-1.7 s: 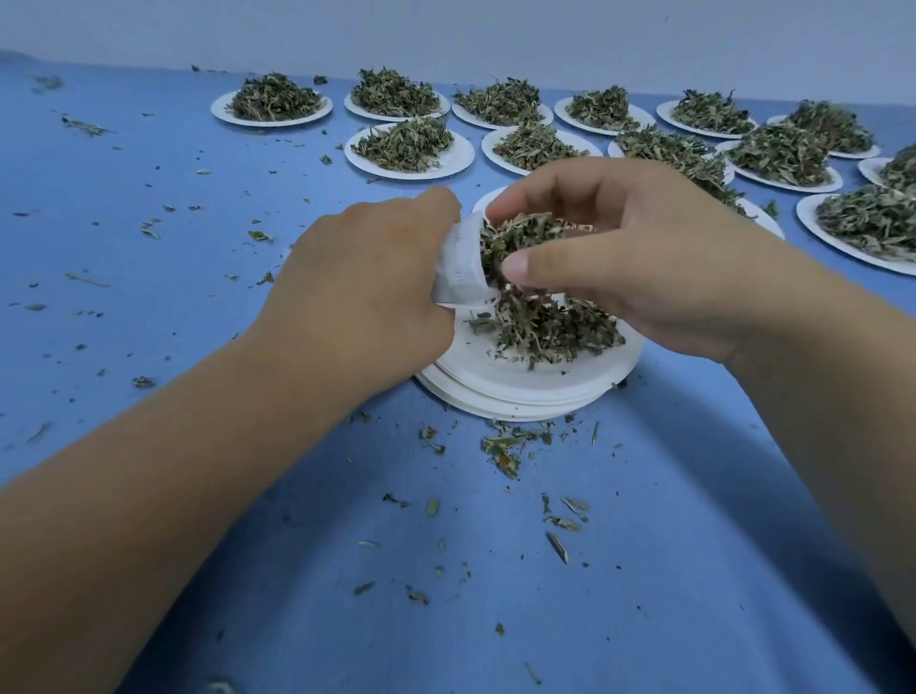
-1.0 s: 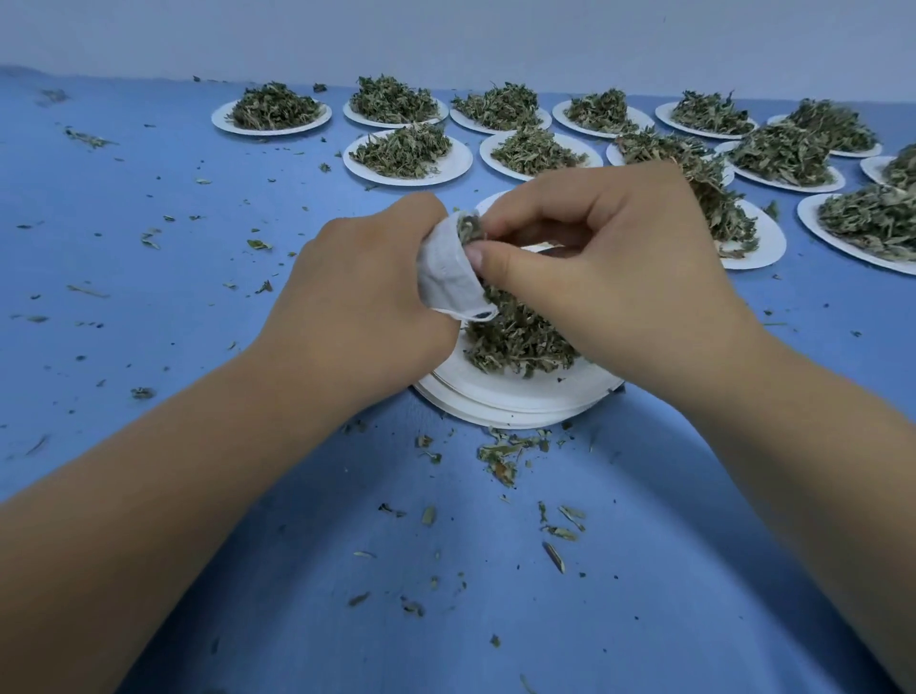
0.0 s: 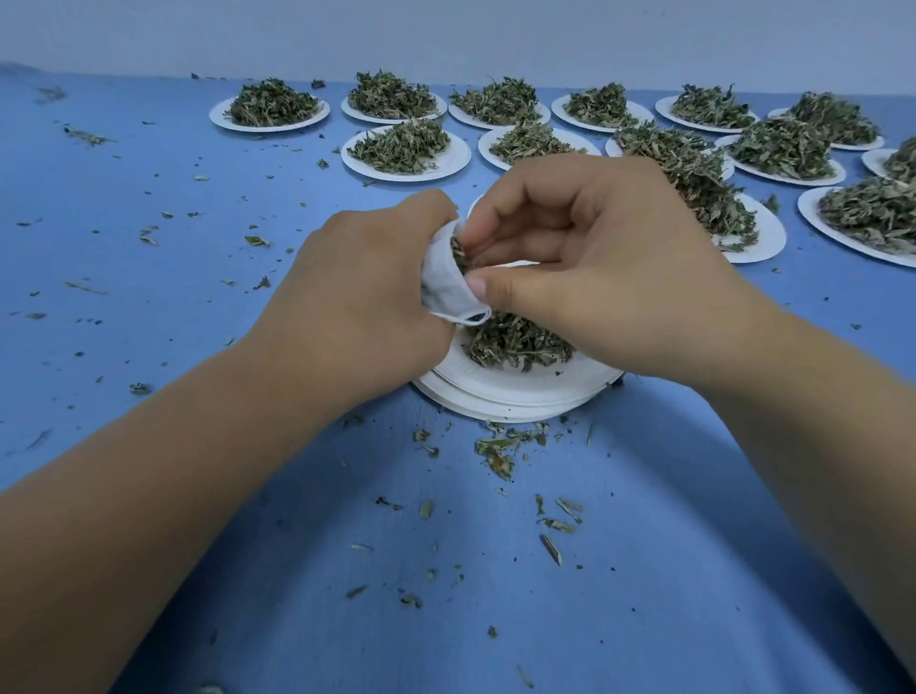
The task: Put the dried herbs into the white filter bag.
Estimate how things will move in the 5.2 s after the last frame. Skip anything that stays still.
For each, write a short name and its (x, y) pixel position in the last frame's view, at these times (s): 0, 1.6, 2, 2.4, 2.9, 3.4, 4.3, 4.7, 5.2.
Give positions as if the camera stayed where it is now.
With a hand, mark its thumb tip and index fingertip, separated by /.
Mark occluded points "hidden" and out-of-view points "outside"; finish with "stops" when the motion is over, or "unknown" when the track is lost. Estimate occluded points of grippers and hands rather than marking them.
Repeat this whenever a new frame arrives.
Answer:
white filter bag: (447, 278) (468, 248) (456, 261) (468, 268) (404, 246) (429, 271) (436, 263) (440, 249) (444, 258)
pile of dried herbs: (515, 341) (515, 341) (515, 341) (515, 341) (515, 341) (514, 350) (496, 245) (488, 195) (453, 210)
left hand: (443, 303)/(432, 267) (521, 285)/(495, 161) (476, 289)/(472, 209) (471, 274)/(455, 237) (375, 265)/(381, 233) (419, 281)/(411, 261) (395, 289)/(400, 261) (434, 269)/(418, 247) (433, 273)/(398, 264)
right hand: (479, 287)/(474, 255) (492, 257)/(490, 218) (475, 273)/(533, 242) (477, 259)/(517, 209) (474, 304)/(475, 281) (477, 343)/(458, 343) (519, 157)/(565, 241) (526, 89)/(483, 119) (456, 165)/(448, 187)

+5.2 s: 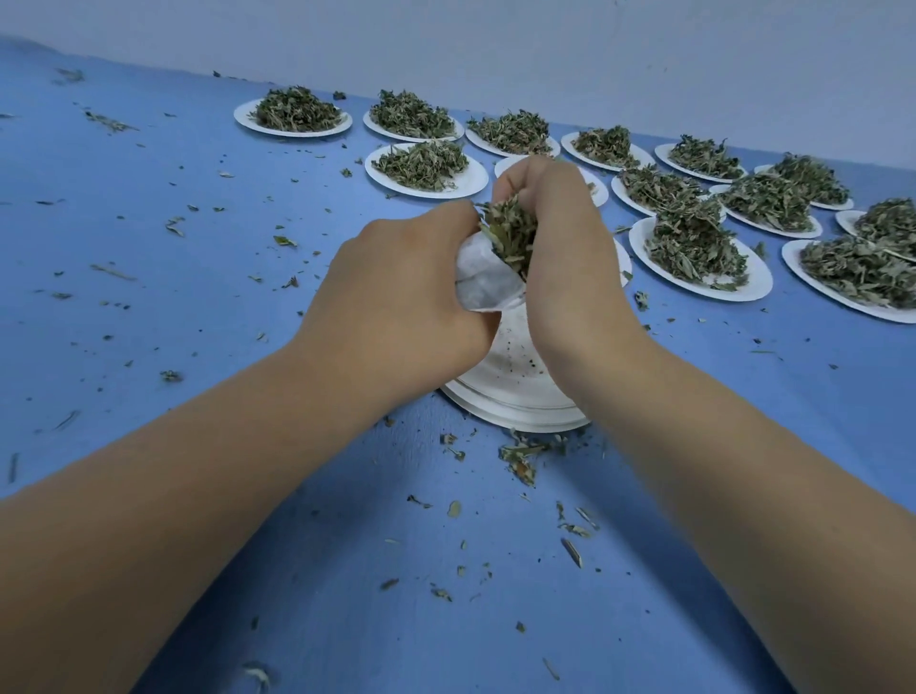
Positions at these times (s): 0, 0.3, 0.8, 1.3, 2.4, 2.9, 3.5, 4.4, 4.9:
white filter bag: (484, 275) (476, 285) (491, 264) (493, 291) (497, 299) (490, 303) (464, 289) (461, 291) (478, 285)
pile of dried herbs: (510, 233) (518, 285) (533, 243) (522, 272) (522, 259) (504, 272) (512, 270) (498, 289) (523, 299)
left hand: (468, 287)/(445, 276) (465, 303)/(452, 278) (496, 279)/(465, 264) (507, 307)/(513, 280) (498, 302)/(568, 106) (500, 318)/(550, 117) (454, 322)/(459, 270) (448, 321)/(461, 269) (472, 307)/(482, 256)
right hand: (510, 192)/(498, 211) (497, 254)/(522, 248) (536, 289)/(542, 231) (537, 305)/(503, 286) (509, 288)/(509, 240) (512, 313)/(510, 308) (507, 306)/(507, 253) (510, 321)/(478, 316) (555, 326)/(490, 309)

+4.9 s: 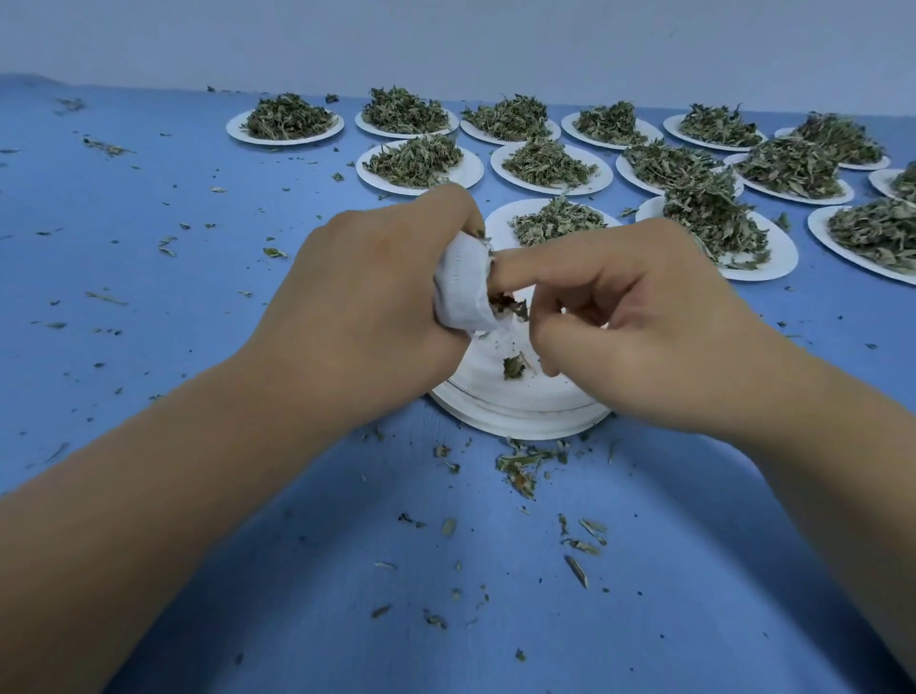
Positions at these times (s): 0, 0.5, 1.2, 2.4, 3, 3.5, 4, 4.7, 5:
white filter bag: (464, 286) (515, 287) (523, 247) (437, 293) (404, 288) (410, 289) (464, 288) (464, 280) (450, 264)
pile of dried herbs: (504, 301) (535, 288) (528, 295) hidden hidden hidden hidden hidden hidden
left hand: (459, 310)/(465, 255) (543, 309)/(572, 102) (518, 272)/(499, 279) (391, 242)/(421, 230) (356, 292)/(442, 202) (393, 310)/(411, 287) (457, 313)/(434, 283) (455, 312)/(428, 288) (451, 297)/(418, 275)
right hand: (546, 325)/(471, 313) (531, 298)/(494, 252) (531, 281)/(539, 252) (527, 282)/(541, 262) (487, 293)/(482, 275) (480, 328)/(479, 321) (501, 352)/(515, 352) (470, 346)/(565, 396) (558, 155)/(631, 257)

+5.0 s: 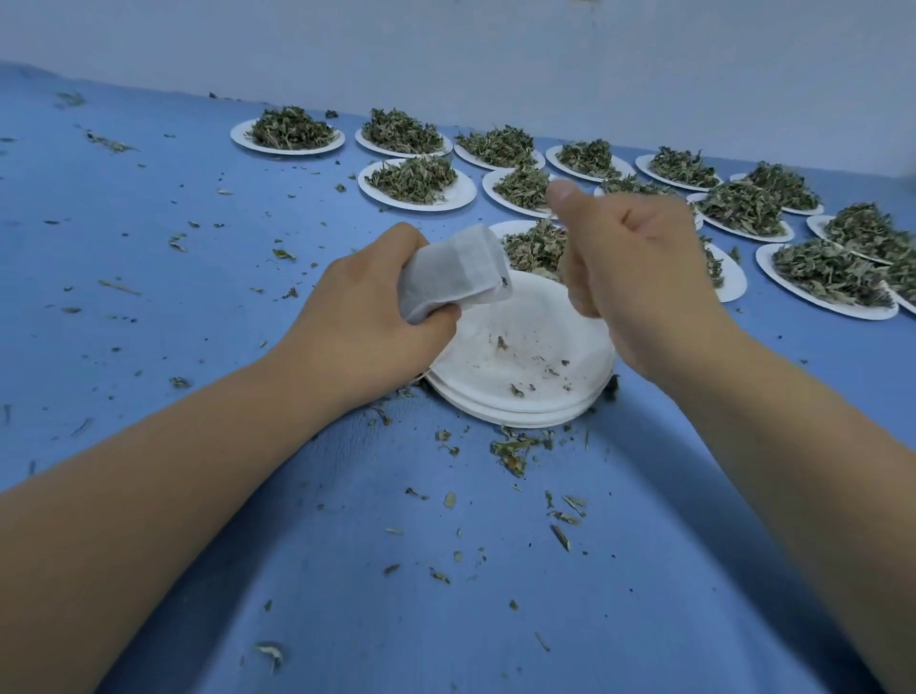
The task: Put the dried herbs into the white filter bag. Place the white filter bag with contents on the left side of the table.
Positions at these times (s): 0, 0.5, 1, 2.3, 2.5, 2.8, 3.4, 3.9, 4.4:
white filter bag: (455, 272) (402, 223) (385, 204) (363, 216) (361, 229) (360, 239) (221, 164) outside outside
left hand: (454, 301)/(426, 280) (436, 261)/(395, 265) (442, 252)/(413, 251) (434, 258)/(409, 230) (432, 268)/(415, 251) (426, 264)/(417, 233) (297, 107)/(302, 117) outside outside
right hand: (554, 185)/(611, 273) (438, 69)/(483, 190) (392, 84)/(442, 154) (479, 209)/(410, 216) (433, 280)/(382, 283) (396, 269)/(405, 286) (327, 262)/(344, 174) outside outside

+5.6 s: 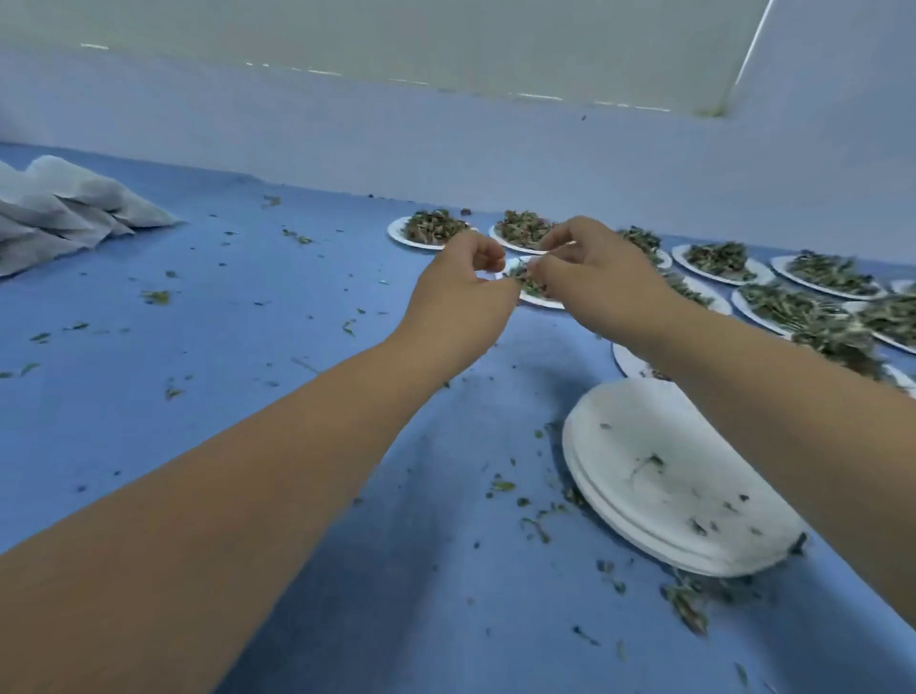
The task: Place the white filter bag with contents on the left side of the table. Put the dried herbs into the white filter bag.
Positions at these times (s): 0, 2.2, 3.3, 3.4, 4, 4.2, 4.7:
paper plate of dried herbs: (431, 230) (455, 227) (657, 431) stops
left hand: (507, 282)/(511, 257) (388, 220)/(389, 216) (614, 388)/(615, 353) (685, 391)/(690, 354) (621, 366)/(620, 353) (554, 387)/(573, 363) (579, 485)/(571, 473)
right hand: (533, 254)/(538, 248) (507, 210)/(510, 215) (828, 395)/(807, 412) (841, 400)/(824, 421) (725, 687)/(677, 610) (720, 673)/(657, 608) (787, 624)/(819, 551)

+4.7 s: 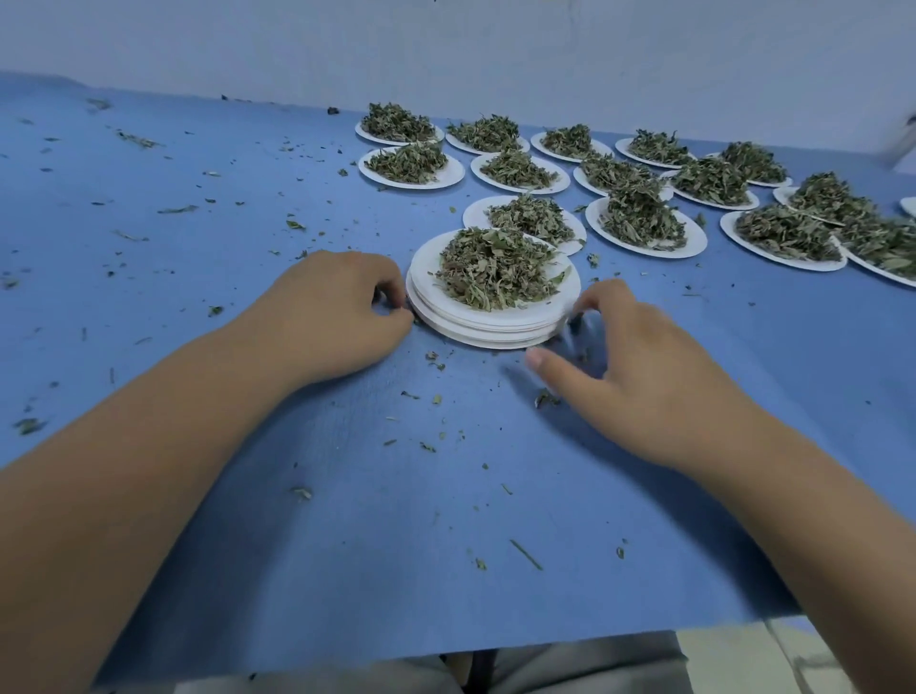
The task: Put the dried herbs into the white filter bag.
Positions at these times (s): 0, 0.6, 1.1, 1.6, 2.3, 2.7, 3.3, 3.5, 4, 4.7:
white filter bag: hidden hidden hidden outside hidden hidden outside outside (848, 196) (255, 96)
left hand: (409, 306)/(404, 300) (402, 310)/(402, 294) (479, 212)/(486, 206) (809, 260)/(839, 268) (885, 338)/outside (881, 340)/outside outside/(898, 261) outside/(899, 249) (763, 194)/(745, 166) (297, 56)/(282, 78)
right hand: (530, 350)/(571, 317) (566, 342)/(569, 304) (542, 220)/(550, 213) (838, 278)/(822, 275) outside outside outside outside (837, 199)/(866, 189) (347, 136)/(339, 113)

